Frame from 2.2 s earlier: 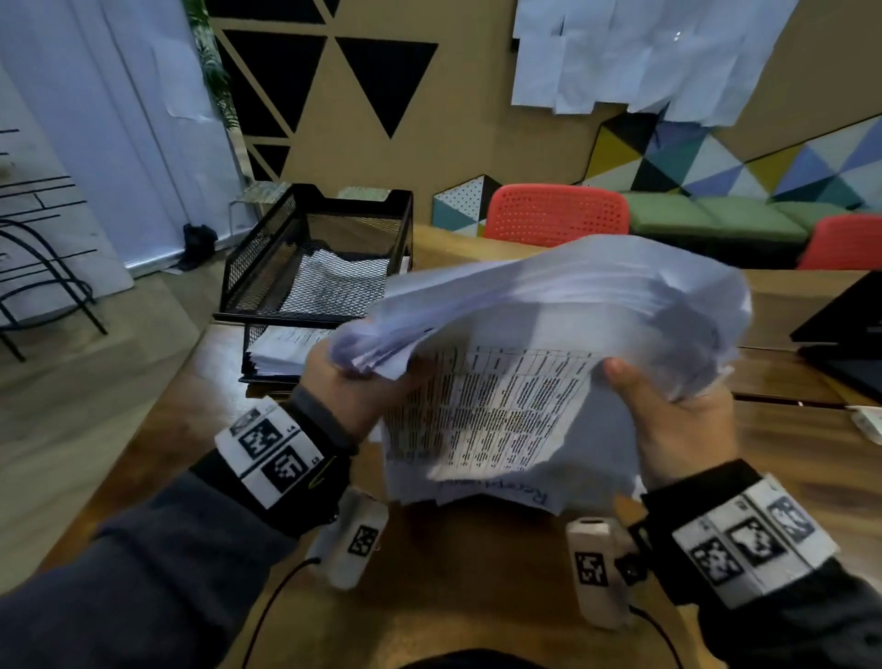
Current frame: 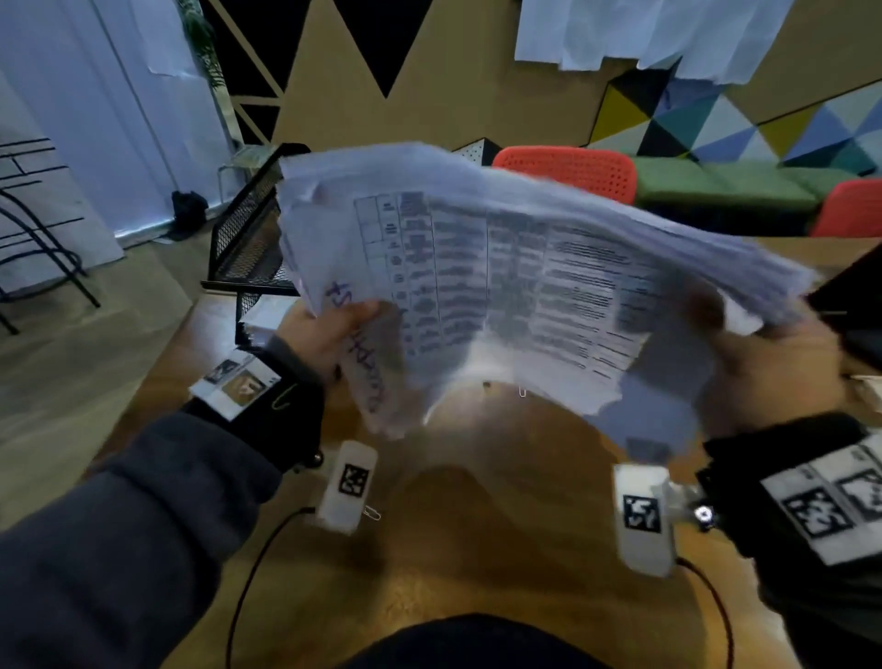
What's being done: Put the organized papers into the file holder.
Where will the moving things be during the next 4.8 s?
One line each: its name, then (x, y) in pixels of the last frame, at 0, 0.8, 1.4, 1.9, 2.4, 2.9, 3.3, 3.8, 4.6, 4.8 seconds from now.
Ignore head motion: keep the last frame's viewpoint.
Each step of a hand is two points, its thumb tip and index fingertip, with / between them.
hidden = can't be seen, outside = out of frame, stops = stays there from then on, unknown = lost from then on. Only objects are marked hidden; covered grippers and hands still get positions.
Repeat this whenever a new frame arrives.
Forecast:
stack of printed papers labeled Receptionist: (531, 290) (494, 365) (494, 382) (492, 381) (483, 366) (483, 381) (480, 379) (512, 357) (512, 383) (511, 352)
left hand: (389, 304)/(386, 282) (361, 373)/(362, 370) (380, 291)/(380, 298) (371, 299)/(378, 300) (408, 355)/(388, 312) (383, 355)/(352, 335) (354, 317)/(358, 324) (396, 359)/(380, 323) (478, 327)/(455, 336) (495, 316)/(470, 314)
right hand: (679, 295)/(685, 259) (590, 381)/(609, 376) (651, 344)/(625, 360) (642, 324)/(640, 323) (561, 393)/(623, 340) (602, 355)/(611, 363) (609, 330)/(610, 349) (591, 344)/(610, 329) (550, 352)/(585, 269) (546, 334)/(542, 340)

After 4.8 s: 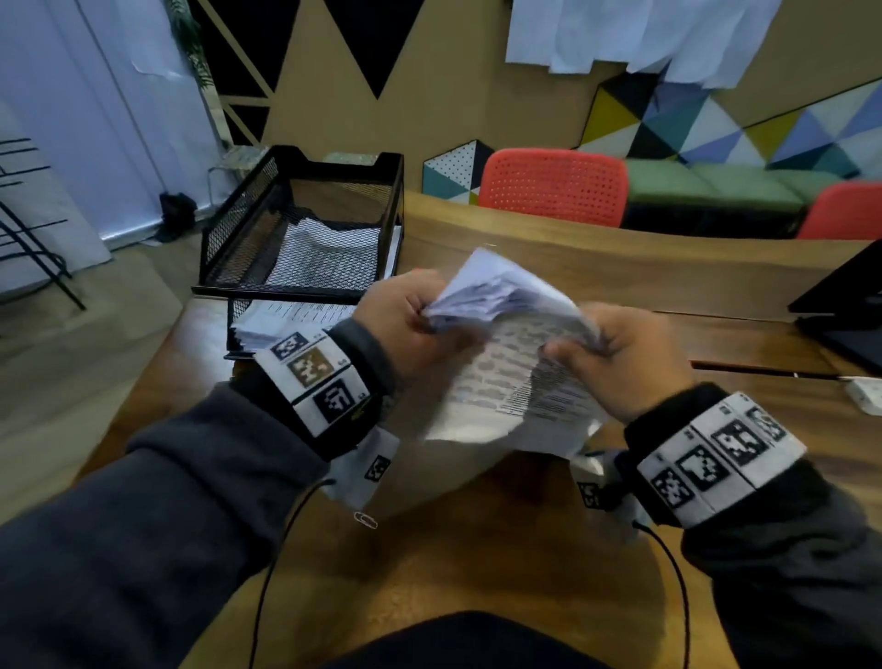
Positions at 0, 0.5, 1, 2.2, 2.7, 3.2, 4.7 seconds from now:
stack of printed papers labeled Receptionist: (510, 359) (523, 356) (554, 384) (541, 323) (528, 319) (498, 347) (524, 340)
left hand: (494, 324)/(467, 321) (424, 311)/(422, 295) (389, 313)/(389, 321) (455, 292)/(454, 252) (448, 286)/(436, 260) (428, 278)/(420, 205) (469, 303)/(425, 224)
right hand: (544, 340)/(541, 346) (583, 323)/(594, 309) (612, 331)/(624, 316) (633, 281)/(699, 232) (586, 324)/(593, 303) (615, 267)/(607, 225) (598, 292)/(610, 282)

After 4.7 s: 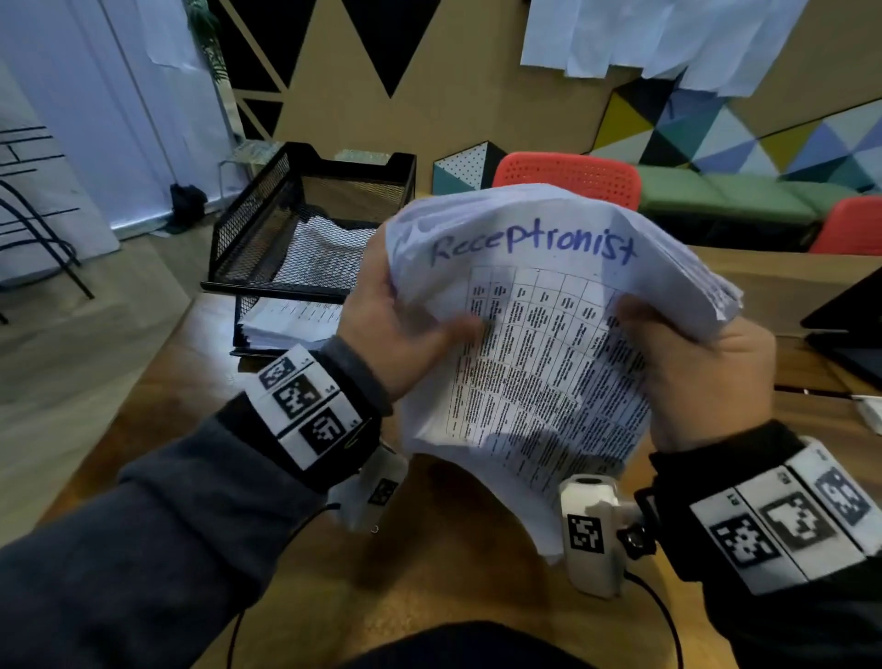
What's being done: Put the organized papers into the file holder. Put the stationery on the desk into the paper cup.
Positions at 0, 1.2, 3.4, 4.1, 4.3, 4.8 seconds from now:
stack of printed papers labeled Receptionist: (537, 352) (505, 361) (316, 225) stops
white paper cup: hidden hidden hidden (426, 321) (425, 324) (439, 339)
left hand: (482, 312)/(441, 231) (454, 304)/(445, 281) (232, 252)/(233, 255) (338, 299)/(353, 275) (339, 298)/(354, 275) (419, 325)/(417, 307)
right hand: (614, 306)/(628, 296) (552, 334)/(569, 313) (366, 252)/(374, 251) (399, 312)/(433, 265) (399, 318)/(432, 274) (424, 366)/(472, 333)

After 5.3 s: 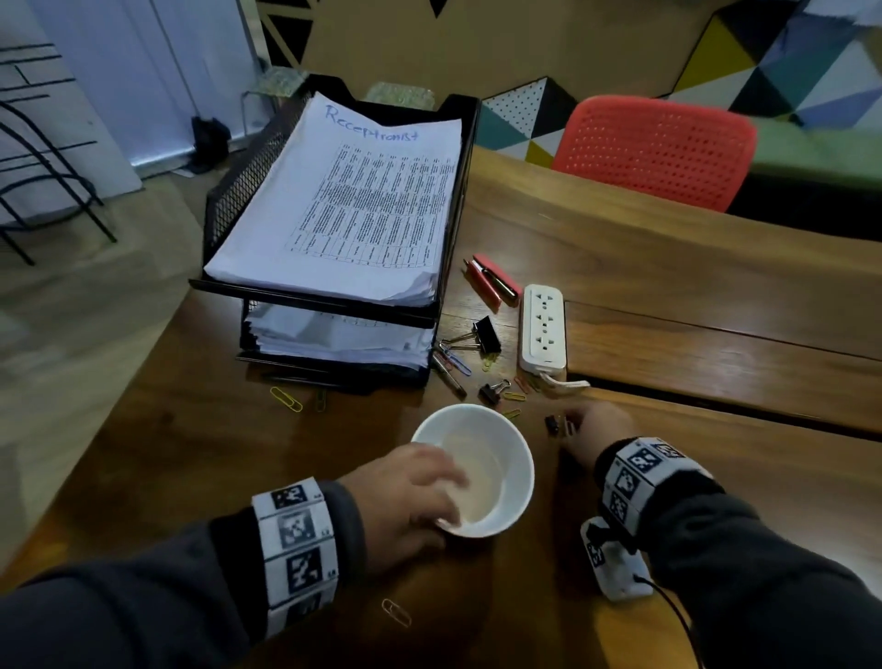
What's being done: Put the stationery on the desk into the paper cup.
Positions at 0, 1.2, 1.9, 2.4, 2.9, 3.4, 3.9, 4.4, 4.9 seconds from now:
white paper cup: (473, 470) (469, 472) (469, 472) (469, 472) (469, 472) (469, 472) (470, 473) (426, 432) (424, 430)
red stapler: (491, 281) (491, 281) (477, 281) (477, 399) (571, 448) (490, 494) (428, 422) stops
slim black pen: (306, 383) (381, 469) (368, 458) (378, 483) (355, 420) (451, 484) (385, 429) stops
clear pen with black cap: (446, 375) (446, 375) (446, 375) (446, 375) (446, 375) (446, 375) (446, 375) (446, 375) (470, 418)
large black binder clip: (482, 335) (482, 335) (482, 335) (482, 335) (482, 335) (513, 408) (548, 492) (546, 505) (546, 505)
left hand: (452, 539)/(473, 517) (357, 448)/(363, 424) (323, 436)/(343, 388) (339, 460)/(355, 437) (313, 415)/(315, 402) (454, 457)/(454, 431) (438, 507)/(445, 488) (388, 456)/(397, 438) (350, 492)/(330, 450)
right hand: (566, 432)/(559, 418) (495, 447)/(460, 416) (484, 325)/(480, 301) (500, 444)/(490, 422) (604, 416)/(599, 418) (504, 473)/(499, 475) (521, 535)/(550, 465) (556, 444)/(569, 403) (468, 460)/(479, 417)

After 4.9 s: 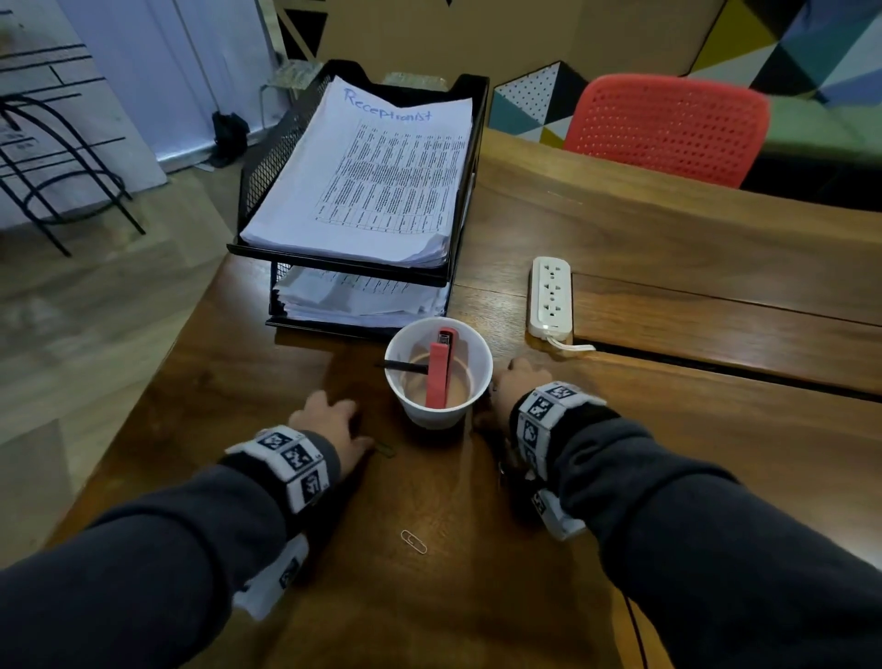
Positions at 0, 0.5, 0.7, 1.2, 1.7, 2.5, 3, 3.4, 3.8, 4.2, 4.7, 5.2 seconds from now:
clear pen with black cap: (477, 373) (505, 400) (547, 356) (475, 357) stops
large black binder clip: (551, 454) (551, 454) (551, 454) (551, 454) (542, 467) (463, 376) (442, 377) (427, 378) stops
small black binder clip: (552, 526) (552, 526) (552, 526) (552, 526) (552, 526) (552, 526) (552, 526) (552, 526) (552, 526) (569, 539) (536, 508) hidden
white paper clip: (413, 541) (413, 541) (413, 541) (413, 541) (413, 541) (417, 541) (430, 381) hidden hidden hidden hidden hidden
green paper clip: (382, 448) (414, 467) hidden hidden hidden hidden hidden hidden hidden hidden hidden hidden
left hand: (371, 439)/(353, 404) (391, 460)/(398, 445) (397, 459)/(399, 442) (392, 456)/(391, 438) (440, 333)/(441, 334) (405, 532)/(417, 519) (428, 377)/(425, 379) (489, 452)/(502, 434) (477, 519)/(497, 513) (472, 496)/(514, 434) (470, 490)/(489, 477) (459, 488)/(466, 466)
right hand: (478, 414)/(489, 378) (502, 405)/(518, 415) (532, 339)/(534, 326) (513, 383)/(540, 349) (532, 486)/(543, 445) (478, 365)/(433, 332) (534, 373)/(519, 357) (528, 442)/(504, 420) (534, 460)/(484, 428) (544, 554)/(535, 445) (509, 497)/(503, 467) (511, 477)/(510, 461)

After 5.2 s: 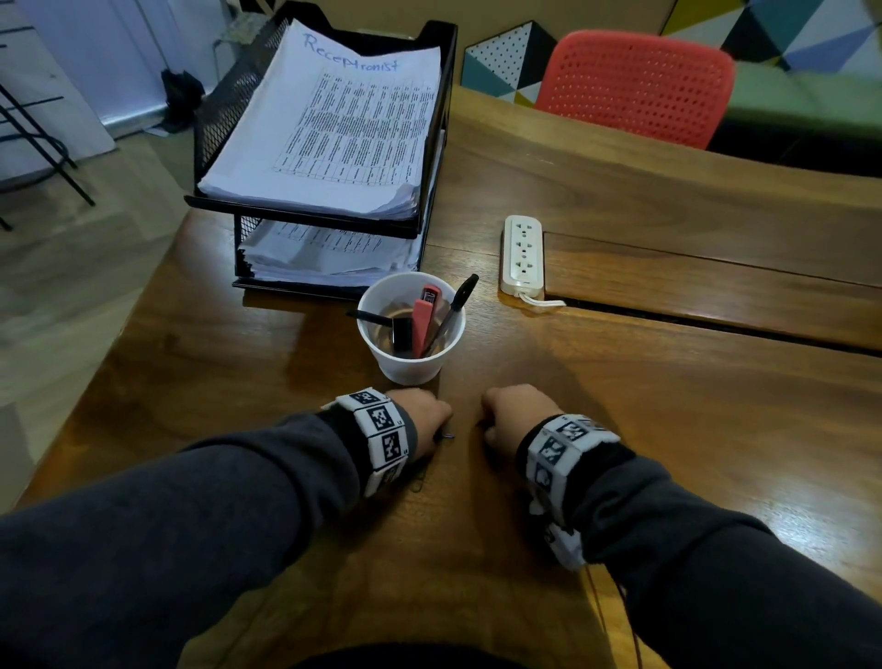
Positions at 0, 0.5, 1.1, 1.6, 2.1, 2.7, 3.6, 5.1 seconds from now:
left hand: (436, 438)/(442, 418) (411, 317)/(411, 308) (433, 478)/(418, 448) (426, 461)/(417, 449) (393, 320)/(391, 328) (397, 340)/(379, 285) (400, 341)/(399, 339) (401, 343)/(399, 339)
right hand: (486, 425)/(485, 412) (433, 310)/(425, 301) (508, 454)/(518, 438) (489, 444)/(495, 438) (487, 444)/(482, 436) (488, 430)/(488, 426) (499, 453)/(502, 437) (491, 450)/(484, 437)

